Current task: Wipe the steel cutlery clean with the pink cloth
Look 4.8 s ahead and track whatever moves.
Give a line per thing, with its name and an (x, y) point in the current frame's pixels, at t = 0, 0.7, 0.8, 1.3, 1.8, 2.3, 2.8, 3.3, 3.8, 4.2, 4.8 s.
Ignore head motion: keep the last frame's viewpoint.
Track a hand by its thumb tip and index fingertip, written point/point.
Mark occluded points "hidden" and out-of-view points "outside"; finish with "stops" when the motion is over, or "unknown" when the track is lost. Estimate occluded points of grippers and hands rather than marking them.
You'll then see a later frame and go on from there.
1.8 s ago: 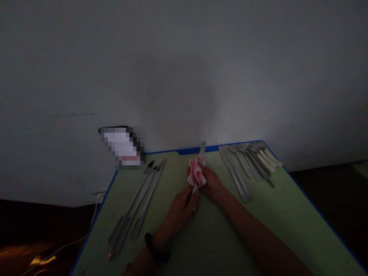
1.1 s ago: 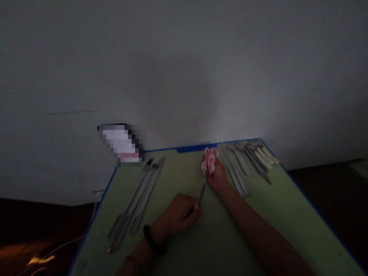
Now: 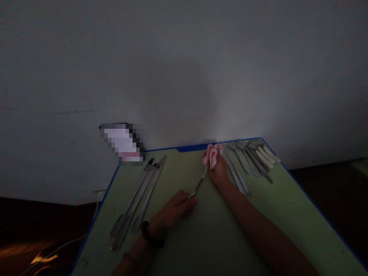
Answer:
steel table knife: (202, 178) (196, 172) (196, 173) (197, 165) (199, 160) (201, 157) (201, 156) (199, 159) (198, 169) stops
pink and white cloth: (212, 156) (207, 157) (205, 157) (198, 163) (192, 168) (192, 171) (192, 171) (193, 167) (200, 161) (198, 163) (196, 165)
left hand: (198, 199)/(187, 215) (190, 180)/(193, 193) (190, 179)/(192, 193) (190, 181)/(193, 192) (190, 180)/(192, 191) (188, 180)/(188, 197) (188, 179)/(189, 192) (189, 178)/(192, 191) (194, 186)/(193, 198) (193, 182)/(195, 191) (194, 183)/(196, 191)
right hand: (218, 148)/(210, 149) (212, 150)/(205, 151) (209, 151)/(202, 152) (203, 156)/(194, 159) (191, 166)/(189, 161) (189, 171)/(184, 167) (190, 167)/(185, 166) (192, 165)/(188, 168) (203, 153)/(197, 156) (202, 154)/(197, 157) (198, 158)/(191, 163)

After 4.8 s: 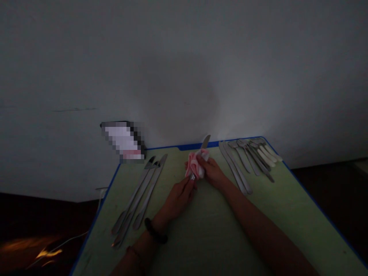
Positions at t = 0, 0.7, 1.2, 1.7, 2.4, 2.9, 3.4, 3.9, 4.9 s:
steel table knife: (197, 167) (199, 166) (199, 172) (196, 170) (198, 175) (197, 171) (198, 168) (199, 171) (200, 157)
pink and white cloth: (196, 164) (199, 161) (204, 157) (198, 162) (203, 159) (199, 159) (201, 161) (200, 165) (192, 172)
left hand: (194, 181)/(196, 189) (196, 182)/(199, 187) (196, 181)/(199, 187) (194, 182)/(196, 188) (196, 184)/(196, 193) (193, 177)/(199, 182) (195, 182)/(192, 179) (196, 195)/(195, 196) (190, 187)/(189, 178)
right hand: (199, 157)/(191, 161) (204, 152)/(195, 157) (209, 148)/(202, 150) (202, 154)/(196, 162) (209, 150)/(198, 155) (203, 151)/(197, 159) (201, 155)/(197, 163) (204, 158)/(197, 163) (193, 165)/(187, 173)

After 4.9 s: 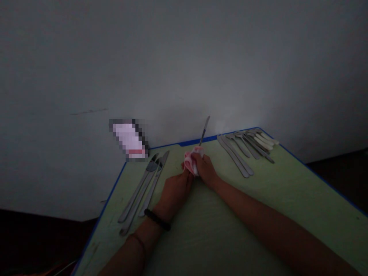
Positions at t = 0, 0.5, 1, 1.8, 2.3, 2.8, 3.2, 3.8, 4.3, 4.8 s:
steel table knife: (199, 147) (200, 148) (199, 149) (198, 148) (198, 159) (199, 150) (198, 150) (197, 150) (195, 152) (197, 161)
left hand: (192, 175)/(191, 169) (191, 174)/(190, 177) (190, 174)/(187, 165) (189, 174)/(189, 167) (194, 174)/(193, 173) (193, 168)/(195, 182) (194, 169)/(194, 183) (194, 170)/(193, 181) (194, 172)/(194, 178) (198, 179)/(194, 187)
right hand: (193, 154)/(188, 162) (194, 154)/(191, 161) (191, 153)/(188, 160) (188, 155)/(186, 162) (198, 147)/(191, 156) unknown

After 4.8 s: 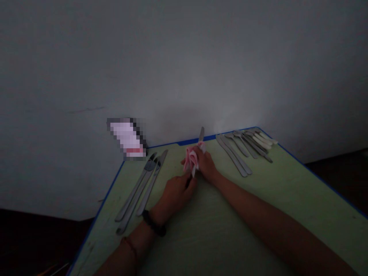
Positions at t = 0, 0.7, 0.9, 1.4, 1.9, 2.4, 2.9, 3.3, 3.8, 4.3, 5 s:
steel table knife: (195, 161) (195, 167) (191, 170) (194, 173) (193, 174) (196, 176) (193, 177) stops
pink and white cloth: (193, 157) (194, 156) (191, 158) (198, 152) (197, 155) (203, 150) (198, 153) stops
left hand: (196, 179)/(192, 186) (195, 180)/(191, 191) (193, 177)/(194, 181) (196, 181)/(193, 191) (196, 179)/(191, 192) (198, 182)/(193, 194) (195, 180)/(190, 197) (195, 178)/(191, 196) stops
right hand: (195, 147)/(186, 159) (198, 145)/(188, 158) (192, 148)/(184, 162) (205, 141)/(194, 153) (204, 143)/(190, 157) (209, 139)/(199, 148) (201, 141)/(193, 157) (197, 144)/(192, 159) stops

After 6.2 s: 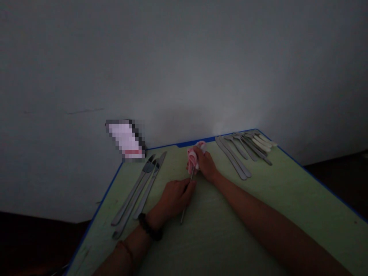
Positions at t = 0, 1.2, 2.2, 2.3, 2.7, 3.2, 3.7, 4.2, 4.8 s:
pink and white cloth: (194, 156) (192, 158) (192, 159) (192, 158) (192, 159) (191, 158) (192, 159) (203, 154) (199, 155)
left hand: (195, 183)/(190, 197) (194, 183)/(190, 196) (194, 184)/(190, 195) (194, 184)/(191, 194) (194, 184)/(191, 195) (194, 183)/(190, 195) (195, 184)/(191, 194) (198, 187)/(191, 198) (199, 190)/(194, 203)
right hand: (194, 147)/(190, 160) (189, 151)/(187, 162) (189, 151)/(186, 162) (189, 152)/(186, 162) (189, 152)/(186, 161) (189, 152)/(187, 162) (189, 152)/(187, 162) (207, 142)/(199, 149) (199, 145)/(194, 152)

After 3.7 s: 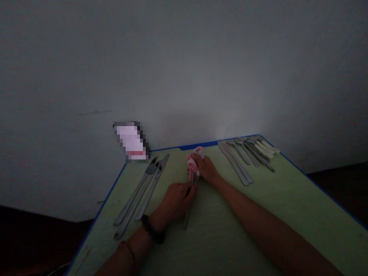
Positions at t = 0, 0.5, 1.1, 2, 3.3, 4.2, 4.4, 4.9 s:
steel table knife: (192, 184) (198, 185) (198, 181) (201, 173) (199, 168) stops
pink and white cloth: (195, 162) (206, 157) (202, 158) (207, 154) (202, 157) stops
left hand: (197, 187)/(193, 198) (200, 190)/(193, 201) (201, 193)/(196, 207) (198, 184)/(202, 190) stops
right hand: (192, 154)/(189, 165) (210, 146)/(202, 152) (202, 148)/(197, 155) (212, 143)/(206, 148) (202, 147)/(196, 154) stops

